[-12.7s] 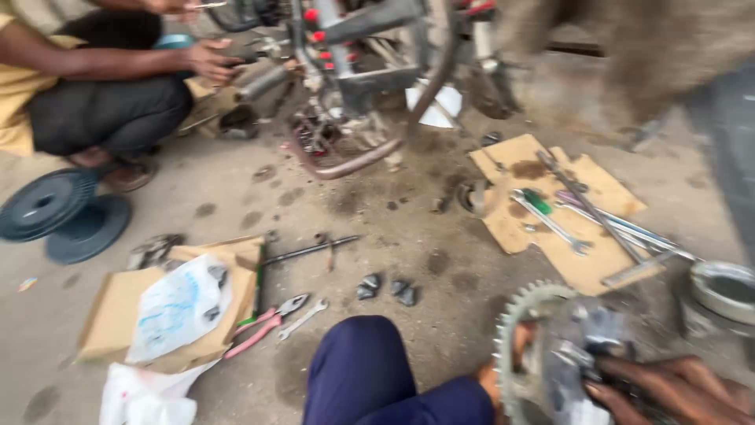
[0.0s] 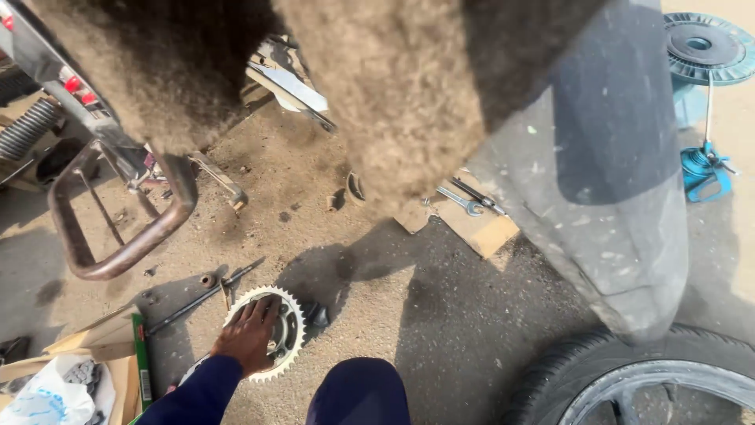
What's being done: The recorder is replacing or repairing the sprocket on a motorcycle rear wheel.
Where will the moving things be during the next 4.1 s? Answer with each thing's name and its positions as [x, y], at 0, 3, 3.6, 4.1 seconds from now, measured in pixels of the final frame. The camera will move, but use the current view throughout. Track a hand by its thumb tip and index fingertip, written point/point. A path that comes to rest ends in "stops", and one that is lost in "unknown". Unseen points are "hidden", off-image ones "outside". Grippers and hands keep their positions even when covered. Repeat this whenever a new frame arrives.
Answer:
silver toothed sprocket with hub: [267, 332] [296, 324] stops
left hand: [275, 358]/[281, 297] outside outside/[597, 413] outside/[512, 386]

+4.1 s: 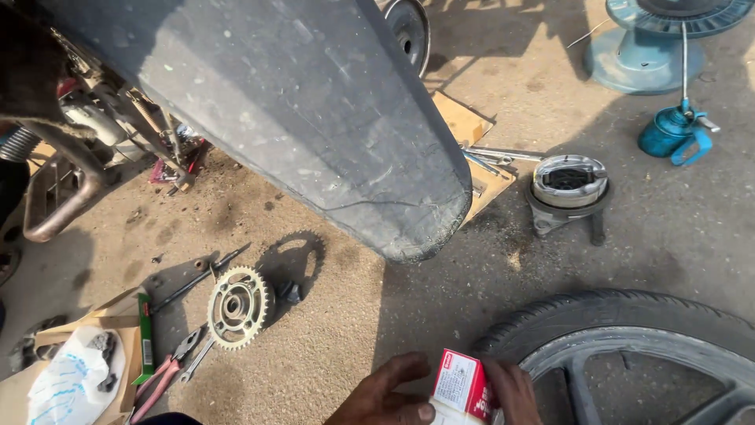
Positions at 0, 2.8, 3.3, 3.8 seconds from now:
small red and white parts box: [462, 390] hidden [455, 409] [456, 397]

